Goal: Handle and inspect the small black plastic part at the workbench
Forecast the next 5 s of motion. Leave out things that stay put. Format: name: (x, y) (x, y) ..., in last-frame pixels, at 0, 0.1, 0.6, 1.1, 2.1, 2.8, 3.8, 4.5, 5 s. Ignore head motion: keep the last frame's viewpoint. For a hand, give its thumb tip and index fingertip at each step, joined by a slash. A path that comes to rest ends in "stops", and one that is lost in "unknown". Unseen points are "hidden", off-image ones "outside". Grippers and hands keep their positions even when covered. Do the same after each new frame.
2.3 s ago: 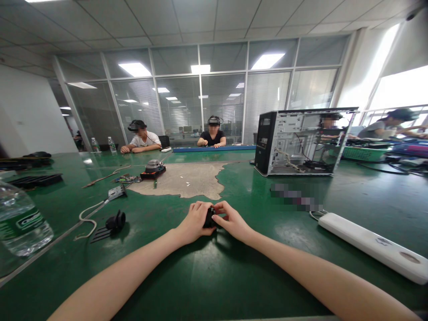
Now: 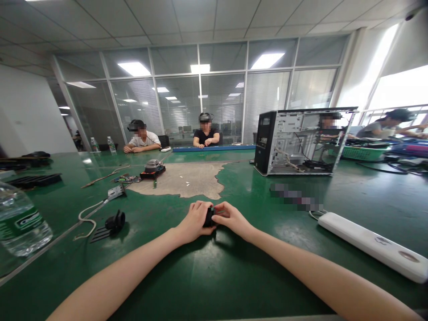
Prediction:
left hand: (214, 228)/(215, 209) (214, 227)/(215, 208) (213, 229)/(215, 202) (215, 226)/(212, 198) (214, 226)/(216, 204) (215, 226)/(215, 207) stops

